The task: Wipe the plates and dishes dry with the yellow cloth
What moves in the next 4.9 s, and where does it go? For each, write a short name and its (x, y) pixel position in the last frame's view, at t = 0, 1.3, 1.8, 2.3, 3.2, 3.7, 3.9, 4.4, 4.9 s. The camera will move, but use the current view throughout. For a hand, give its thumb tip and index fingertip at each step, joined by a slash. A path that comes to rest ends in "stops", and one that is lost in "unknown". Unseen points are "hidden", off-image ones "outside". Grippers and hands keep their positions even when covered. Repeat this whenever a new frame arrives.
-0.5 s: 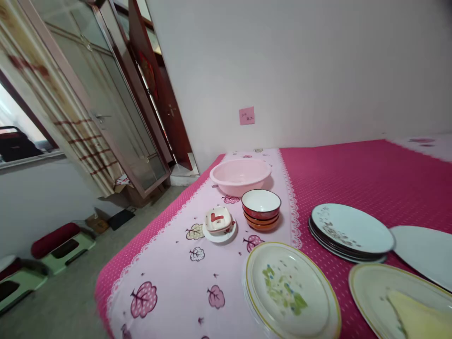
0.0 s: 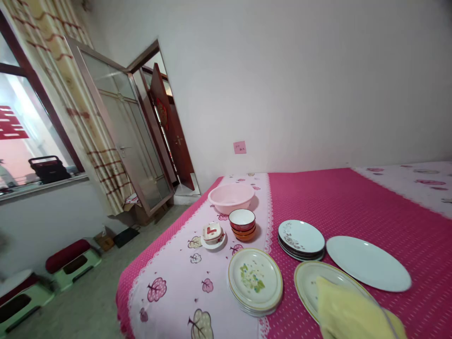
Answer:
yellow cloth: (355, 314) (355, 314) (355, 314) (346, 313) (354, 309) (349, 324) (349, 318) (342, 296) outside
cream plate with green floral pattern: (332, 294) (332, 294) (332, 294) (332, 294) (331, 292) (320, 312) (329, 326) (338, 334) (337, 331)

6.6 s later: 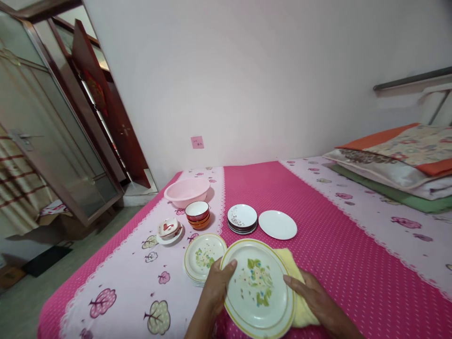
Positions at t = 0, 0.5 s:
yellow cloth: (297, 290) (273, 305)
cream plate with green floral pattern: (257, 287) (253, 265)
left hand: (237, 259)/(238, 254) (233, 263)/(228, 256)
right hand: (284, 272)/(272, 267) (266, 278)/(263, 271)

